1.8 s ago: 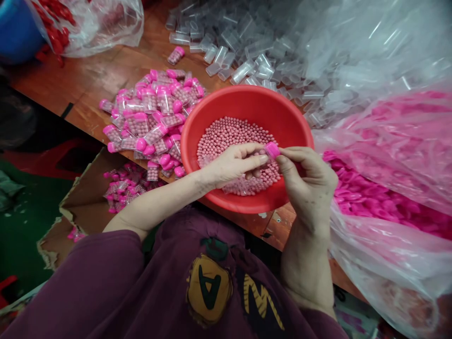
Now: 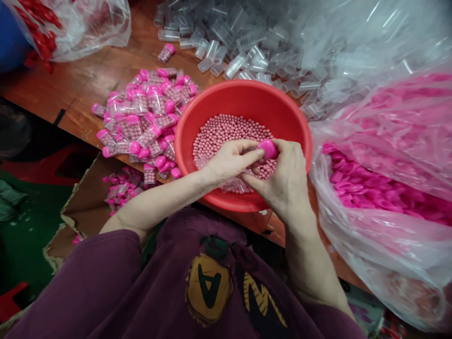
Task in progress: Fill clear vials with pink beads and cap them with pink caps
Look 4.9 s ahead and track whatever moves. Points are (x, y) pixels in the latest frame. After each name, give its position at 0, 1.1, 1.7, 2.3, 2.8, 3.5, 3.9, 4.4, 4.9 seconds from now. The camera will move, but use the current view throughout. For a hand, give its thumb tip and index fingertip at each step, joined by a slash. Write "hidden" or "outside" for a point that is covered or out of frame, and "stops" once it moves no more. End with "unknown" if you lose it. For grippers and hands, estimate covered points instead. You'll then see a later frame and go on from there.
clear vial with pink beads: hidden hidden (240, 135) (236, 136) (247, 139) (266, 144) (248, 159) (243, 163) (241, 164)
right hand: (244, 167)/(262, 142) (245, 140)/(239, 139) (246, 142)/(248, 140) (242, 139)/(241, 147) (227, 178)/(233, 172) (305, 156)/(292, 147) (256, 166)/(253, 159) (252, 161)/(251, 156) (249, 162)/(247, 154)

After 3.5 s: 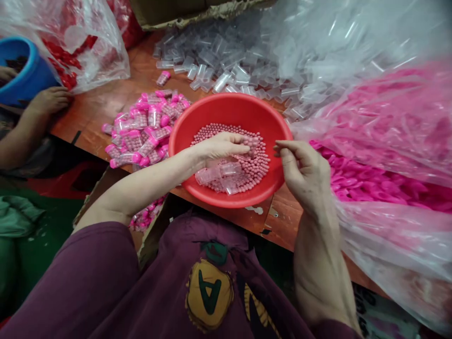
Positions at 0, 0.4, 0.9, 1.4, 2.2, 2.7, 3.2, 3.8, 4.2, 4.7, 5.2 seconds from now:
clear vial with pink beads: (248, 144) (235, 158) (234, 163) (232, 163) (235, 167) (230, 170) (228, 163) (241, 161) stops
pink cap: hidden hidden hidden hidden hidden hidden hidden (265, 144) (244, 151) (244, 154) (242, 154)
left hand: (253, 153)/(257, 147) (231, 162)/(244, 151) (229, 166)/(238, 153) (223, 170)/(239, 154) (233, 161)/(239, 160) (236, 157)/(235, 156) (234, 146)/(239, 153) (239, 157)/(245, 152) (242, 157)/(241, 157) (245, 158)/(244, 164) (245, 158)/(246, 160)
right hand: (281, 150)/(269, 144) (238, 162)/(237, 158) (236, 160)/(236, 156) (233, 161)/(233, 154) (237, 157)/(234, 152) (312, 159)/(306, 152) (323, 176)/(327, 173) (271, 152)/(269, 148) (247, 160)/(249, 149) (250, 160)/(249, 151) (248, 156)/(248, 157)

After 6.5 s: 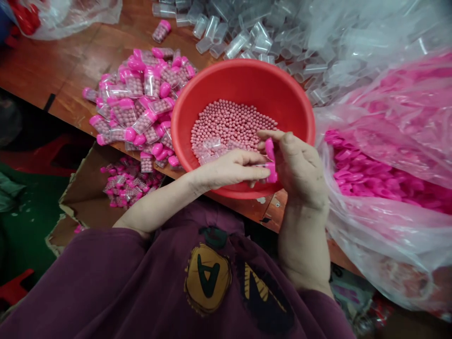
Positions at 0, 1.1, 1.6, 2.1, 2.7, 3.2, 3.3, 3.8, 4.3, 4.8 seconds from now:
clear vial with pink beads: (260, 170) (258, 156) (244, 137) (134, 81) stops
pink cap: (271, 169) (265, 143) (248, 125) hidden hidden hidden hidden hidden hidden hidden
clear vial with pink beads: hidden hidden hidden hidden (252, 144) (251, 121) (245, 117) (284, 142) (262, 141) (253, 154)
left hand: (287, 178)/(269, 176) (275, 152)/(278, 149) (253, 118)/(256, 130) unknown
right hand: (283, 134)/(262, 131) (246, 162)/(264, 128) (239, 150)/(257, 109) (242, 158)/(241, 153) (261, 149)/(256, 137) (302, 133)/(304, 120) (325, 142)/(323, 133) (356, 163)/(349, 163) (356, 165)/(359, 155) (273, 145)/(276, 133)

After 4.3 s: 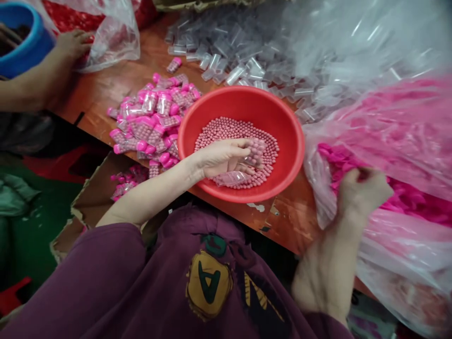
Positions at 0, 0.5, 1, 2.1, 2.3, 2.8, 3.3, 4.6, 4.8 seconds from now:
clear vial with pink beads: (254, 151) (247, 162) (247, 160) (246, 160) (246, 160) (242, 158) (245, 158) stops
left hand: (255, 152)/(265, 148) (251, 156)/(254, 158) (252, 153)/(252, 158) (251, 155)/(252, 158) (252, 154)/(252, 158) (252, 154)/(253, 157) (253, 153)/(255, 157) (258, 165)/(251, 153) (254, 160)/(253, 153)
right hand: (348, 176)/(350, 167) (263, 153)/(266, 144) (255, 157)/(256, 144) (265, 156)/(259, 151) (264, 153)/(263, 147) (254, 152)/(252, 150) (257, 151)/(255, 150) (241, 168)/(255, 148) (241, 169)/(254, 145)

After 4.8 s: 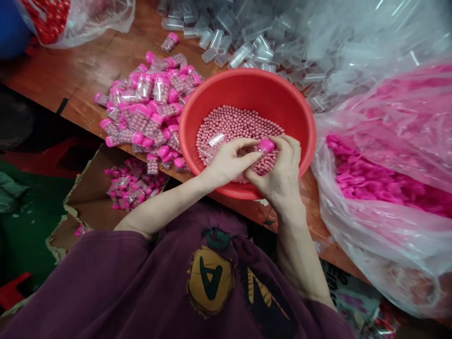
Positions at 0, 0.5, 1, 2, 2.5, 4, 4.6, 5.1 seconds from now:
clear vial with pink beads: (256, 153) (255, 159) (250, 145) hidden hidden hidden hidden hidden
pink cap: (266, 146) (263, 147) (255, 130) hidden hidden hidden hidden hidden
clear vial with pink beads: hidden hidden hidden (254, 139) hidden (246, 168) (246, 160) (249, 163)
left hand: (265, 153)/(263, 146) (264, 152)/(265, 154) (247, 129)/(255, 130) (245, 144)/(250, 144) (259, 143)/(264, 146) (256, 162)/(256, 166) (255, 143)/(255, 151) (255, 147)/(256, 156)
right hand: (248, 163)/(265, 137) (246, 161)/(261, 138) (248, 158)/(265, 125) (260, 147)/(251, 141) (349, 169)/(339, 167) unknown

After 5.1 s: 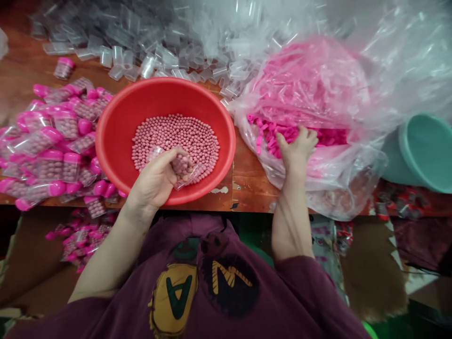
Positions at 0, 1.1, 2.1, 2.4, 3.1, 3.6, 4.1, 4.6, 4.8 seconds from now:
clear vial with pink beads: (182, 165) (181, 157) (183, 155) (181, 155) (182, 156) stops
handful of pink caps: (291, 137) (245, 163) (245, 163) (245, 163) (245, 163) (245, 163) (245, 163) (245, 163) hidden
pink cap: hidden hidden hidden hidden (234, 172) (235, 171) (239, 168) (239, 166) (238, 160)
left hand: (181, 148)/(185, 156) (178, 160)/(185, 143) (188, 169)/(190, 145) (189, 163)/(188, 148) (193, 167)/(190, 151) (188, 157)/(190, 152) (192, 158)/(191, 154) (195, 159)/(192, 157) (193, 159)/(194, 158)
right hand: (271, 136)/(285, 131) (242, 170)/(238, 166) (235, 172)/(234, 164) (233, 172)/(232, 166) (230, 174)/(230, 168) (232, 174)/(232, 168) (237, 173)/(238, 165) (237, 168)/(239, 160) (233, 162)/(237, 151)

